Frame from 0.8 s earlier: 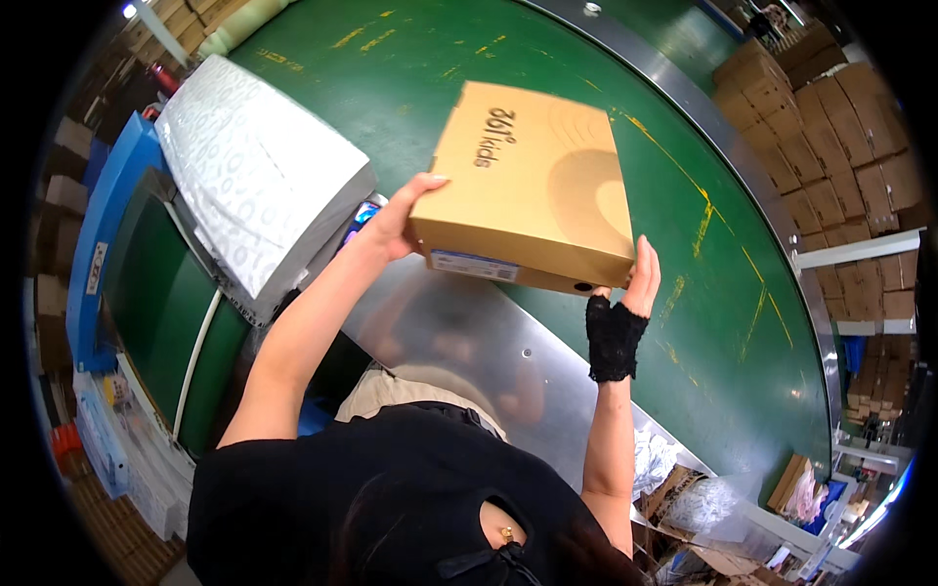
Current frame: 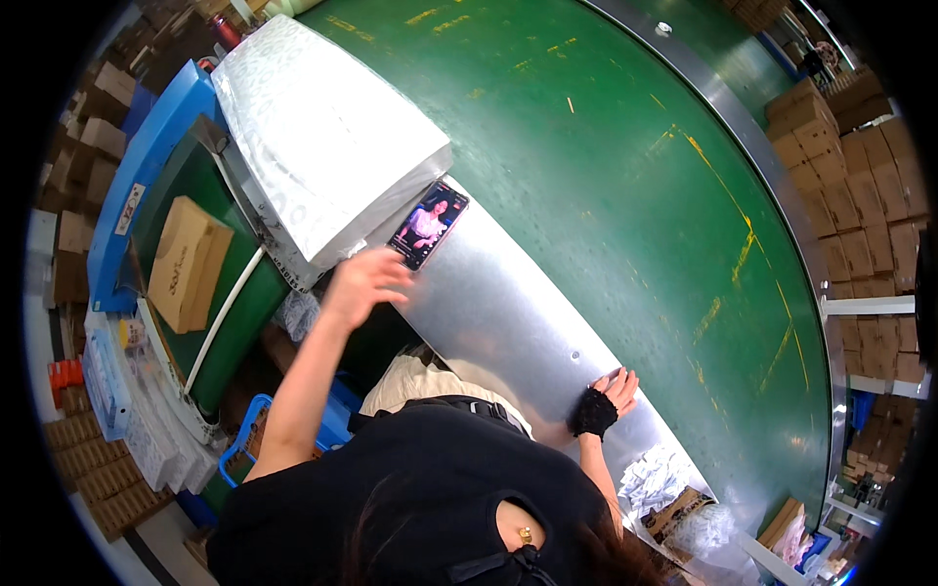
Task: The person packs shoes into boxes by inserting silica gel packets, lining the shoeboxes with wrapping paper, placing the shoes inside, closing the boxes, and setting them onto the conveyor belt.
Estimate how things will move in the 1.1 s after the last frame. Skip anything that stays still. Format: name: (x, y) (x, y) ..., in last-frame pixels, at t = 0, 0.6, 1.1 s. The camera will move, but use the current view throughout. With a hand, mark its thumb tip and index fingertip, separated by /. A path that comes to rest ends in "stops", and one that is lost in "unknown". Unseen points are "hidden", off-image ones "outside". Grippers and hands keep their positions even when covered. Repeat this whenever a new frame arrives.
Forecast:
left hand: (377, 257)/(393, 259) (509, 346)/(521, 309) (507, 349)/(521, 311)

